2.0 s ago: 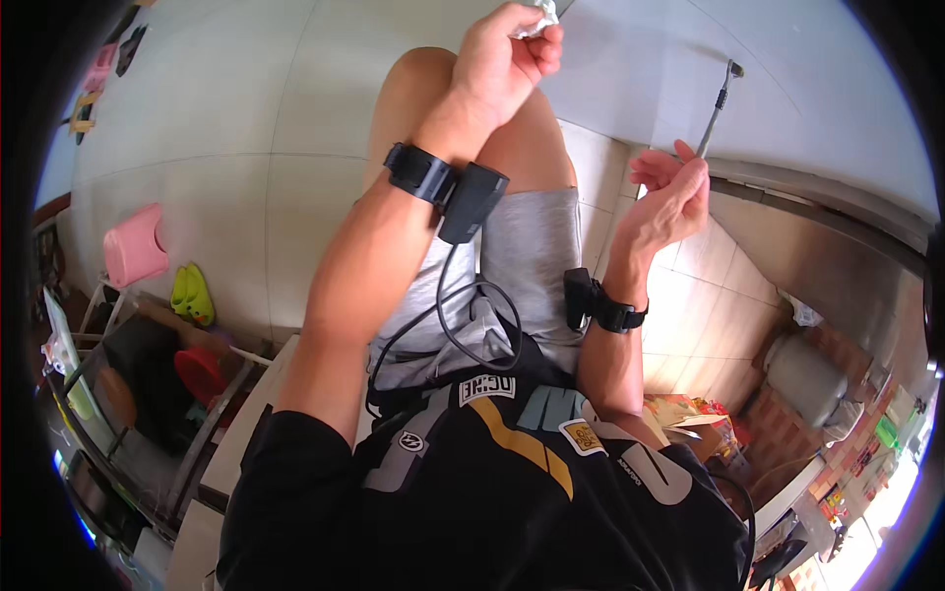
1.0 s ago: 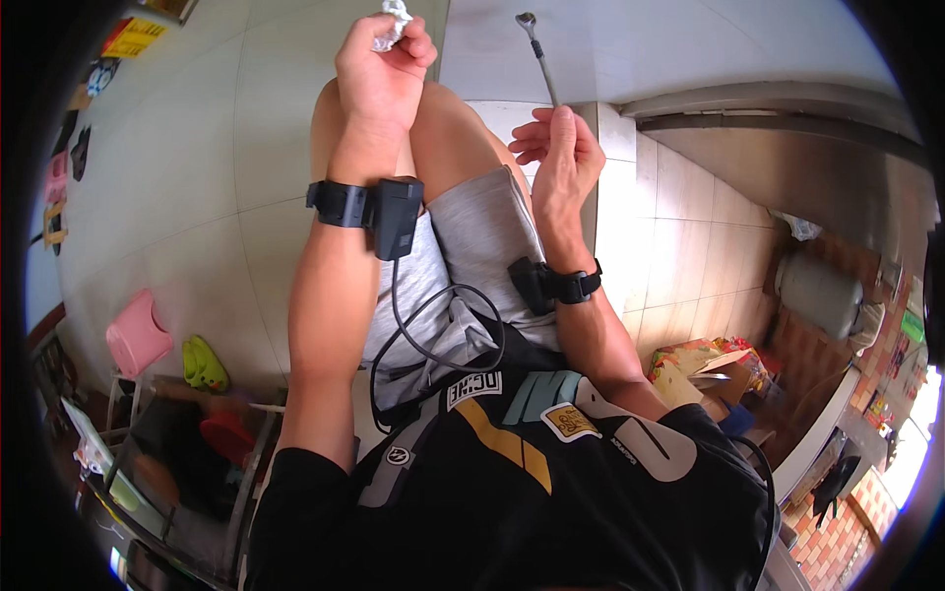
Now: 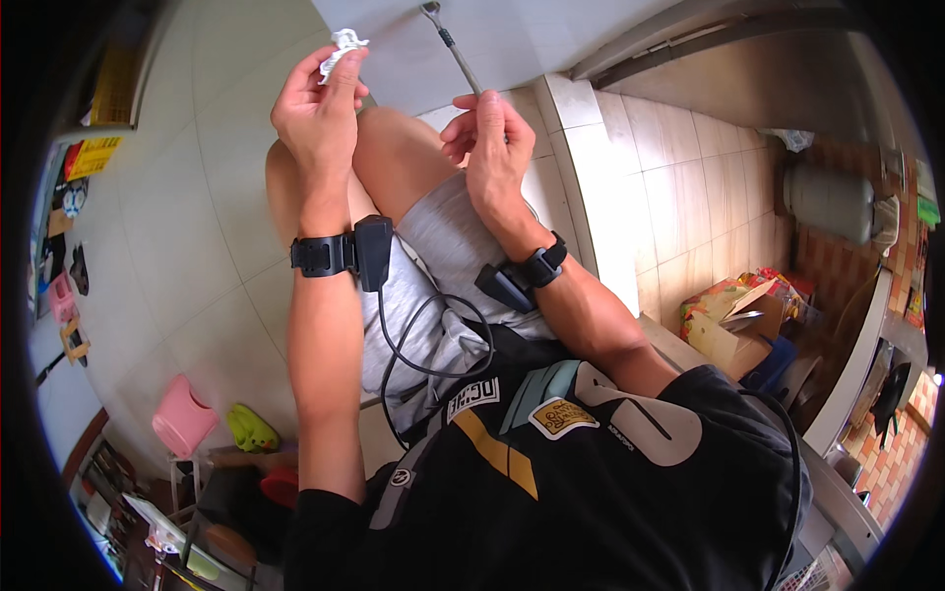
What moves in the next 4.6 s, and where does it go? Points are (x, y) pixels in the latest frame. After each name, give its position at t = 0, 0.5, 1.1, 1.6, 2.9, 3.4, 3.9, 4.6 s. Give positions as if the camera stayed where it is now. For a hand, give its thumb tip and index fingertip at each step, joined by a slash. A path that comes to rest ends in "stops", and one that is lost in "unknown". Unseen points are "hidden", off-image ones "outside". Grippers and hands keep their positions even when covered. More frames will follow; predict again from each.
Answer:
small metal-handled brush: (461, 62) (431, 77) (448, 69) (425, 41) (399, 39) (409, 59) (406, 67) (414, 65)
crumpled white tissue: (341, 52) (331, 53) (368, 49) (350, 57) (347, 64) (342, 84) hidden (350, 115)
left hand: (354, 52)/(347, 46) (349, 50)/(337, 50) (382, 45)/(372, 42) (361, 55)/(357, 52) (353, 62)/(352, 59) (354, 79)/(346, 73) unknown
right hand: (495, 90)/(456, 107) (459, 100)/(434, 120) (466, 107)/(440, 115) (444, 94)/(416, 96) (415, 97)/(395, 99) (426, 102)/(398, 124) (436, 106)/(400, 132) (449, 95)/(416, 113)

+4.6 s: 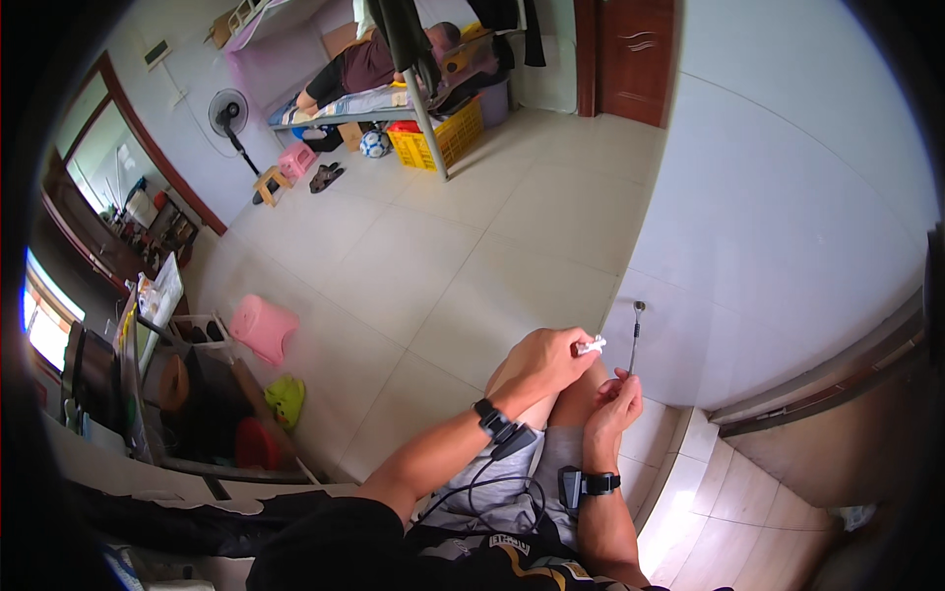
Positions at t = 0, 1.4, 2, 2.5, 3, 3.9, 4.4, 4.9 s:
small metal-handled brush: (635, 347) (641, 335) (647, 384) (637, 369) (695, 360) (687, 358) (710, 369) (751, 368)
crumpled white tissue: (591, 346) (531, 363) (529, 363) (543, 358) (528, 352) (545, 356) (526, 349) (539, 358)
left hand: (594, 348)/(587, 341) (540, 372)/(535, 361) (535, 367)/(531, 355) (546, 364)/(543, 352) (541, 360)/(536, 348) (547, 361)/(544, 348) (539, 356)/(535, 346) (539, 363)/(535, 349)
right hand: (639, 377)/(616, 373) (645, 373)/(624, 371) (653, 402)/(636, 399) (651, 386)/(633, 388) (698, 396)/(677, 384) (704, 385)/(698, 372) (712, 392)/(709, 379) (756, 399)/(752, 380)

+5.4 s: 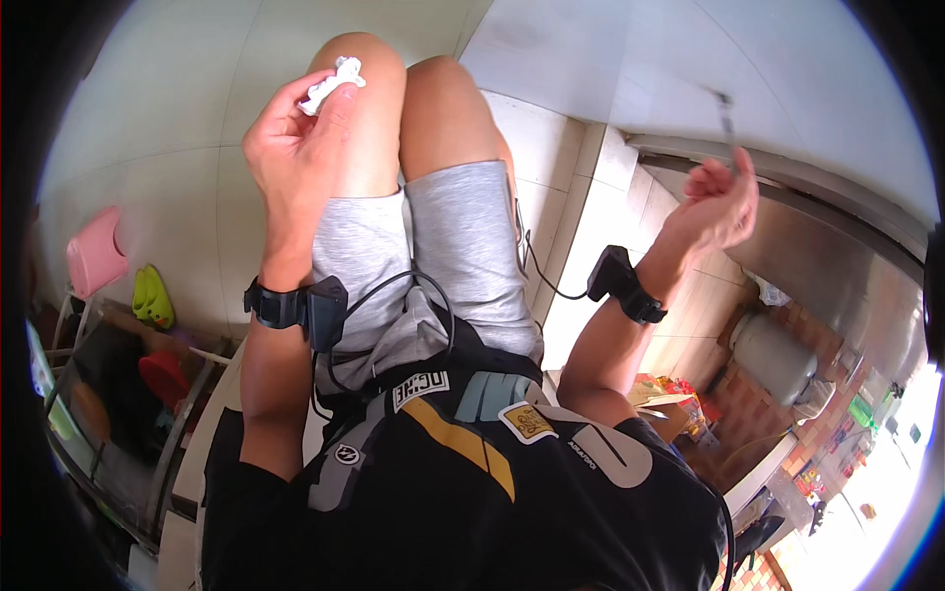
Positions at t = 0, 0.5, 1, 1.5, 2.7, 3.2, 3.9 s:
small metal-handled brush: (731, 137) (763, 154) (725, 155) (698, 133) (624, 33) (628, 34) (686, 78)
crumpled white tissue: (334, 84) (364, 84) (340, 88) (386, 93) (346, 90) (391, 90) (377, 82)
left hand: (359, 91)/(349, 69) (373, 92)/(361, 74) (365, 96)/(354, 77) (390, 102)/(378, 83) (366, 96)/(360, 80) (402, 99)/(390, 83) (391, 93)/(377, 71)
right hand: (747, 173)/(732, 147) (760, 197)/(752, 168) (748, 189)/(738, 165) (722, 171)/(704, 144) (645, 100)/(603, 64) (652, 102)/(609, 68) (697, 136)/(680, 100)

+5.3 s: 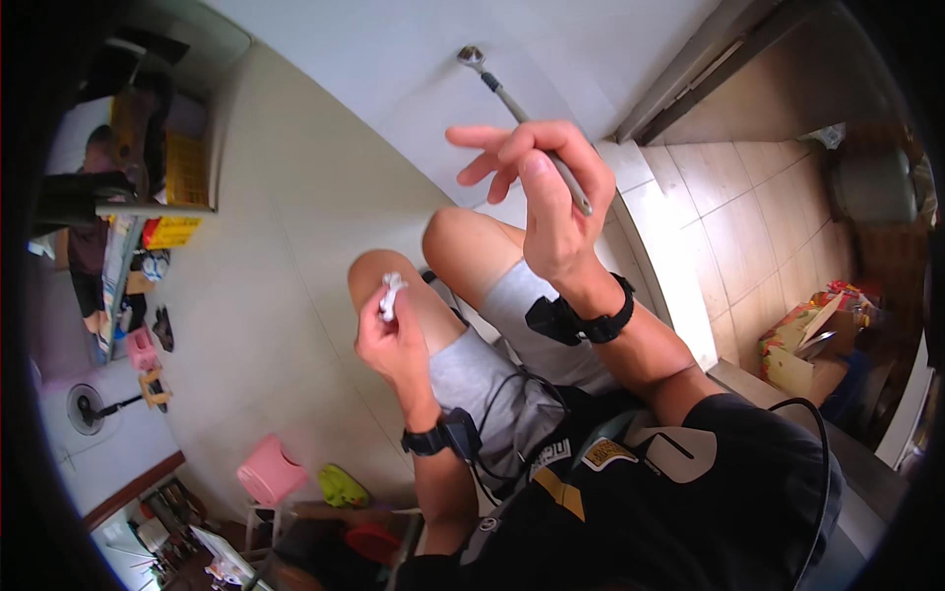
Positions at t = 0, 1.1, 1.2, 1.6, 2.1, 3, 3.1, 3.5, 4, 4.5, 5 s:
small metal-handled brush: (521, 117) (474, 90) (484, 80) (481, 75) (470, 83) (424, 113) (433, 110) (482, 86) (450, 45) (543, 52) (486, 167)
crumpled white tissue: (391, 295) (376, 320) (369, 338) (361, 354) (372, 353) (295, 273) (278, 185) (341, 48) (420, 229) (440, 245) (455, 244)
left hand: (405, 288)/(387, 281) (385, 316)/(376, 308) (377, 335)/(369, 326) (363, 355)/(360, 341) (375, 357)/(369, 343) (304, 275)/(293, 257) (293, 185)/(273, 168) (356, 41)/(331, 38) (431, 231)/(417, 223) (454, 241)/(439, 235) (459, 247)/(446, 237)
right hand: (532, 153)/(503, 151) (567, 121)/(481, 77) (598, 112)/(486, 65) (606, 109)/(487, 63) (517, 158)/(472, 76) (465, 175)/(437, 120) (476, 172)/(449, 119) (510, 154)/(494, 96) (473, 126)/(452, 68) (550, 114)/(528, 89) (507, 187)/(493, 187)

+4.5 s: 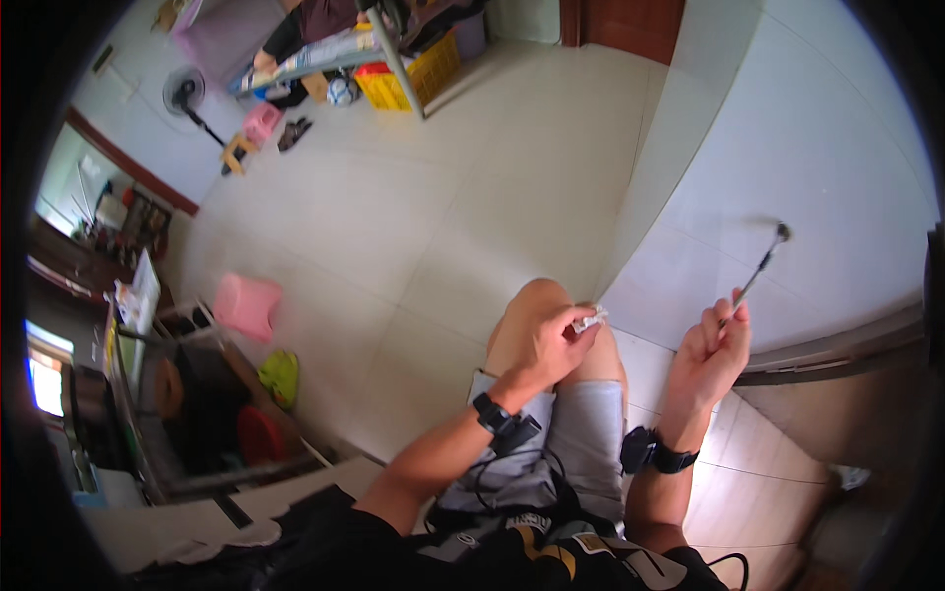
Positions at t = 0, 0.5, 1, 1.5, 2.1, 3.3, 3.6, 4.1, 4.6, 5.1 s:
small metal-handled brush: (753, 278) (658, 306) (672, 269) (648, 280) (680, 291) (750, 315) (753, 308) (767, 314) (735, 323) (702, 328)
crumpled white tissue: (589, 321) (600, 330) (589, 320) (603, 328) (603, 330) (596, 335) (606, 332) (597, 328) (588, 324) (579, 320)
right hand: (726, 314)/(728, 290) (657, 329)/(649, 321) (667, 302)/(664, 290) (644, 313)/(641, 303) (675, 322)/(672, 314) (738, 336)/(727, 320) (740, 329)/(730, 316) (754, 336)/(747, 322) (720, 346)/(710, 336) (678, 378)/(668, 375)

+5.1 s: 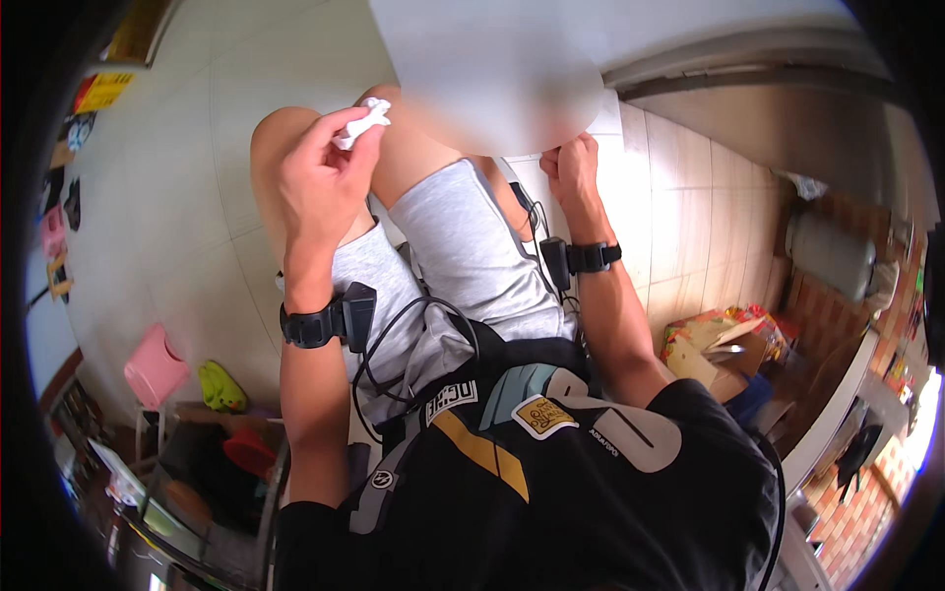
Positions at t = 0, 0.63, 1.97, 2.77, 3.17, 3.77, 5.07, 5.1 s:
small metal-handled brush: (559, 46) (504, 74) (449, 60) (447, 48) (471, 52) (625, 10) (455, 1) outside
crumpled white tissue: (363, 121) (364, 122) (365, 103) outside (374, 65) (376, 117) (366, 118) (365, 122)
left hand: (385, 129)/(377, 110) (381, 126)/(374, 111) (369, 111)/(361, 95) outside (392, 70)/(386, 63) (383, 123)/(378, 110) (367, 118)/(365, 108) (372, 118)/(369, 106)
right hand: (556, 117)/(541, 118) (513, 98)/(495, 100) (452, 81)/(433, 81) (448, 81)/(429, 84) (478, 80)/(456, 84) (614, 40)/(585, 32) (467, 21)/(432, 26) (459, 31)/(425, 36)

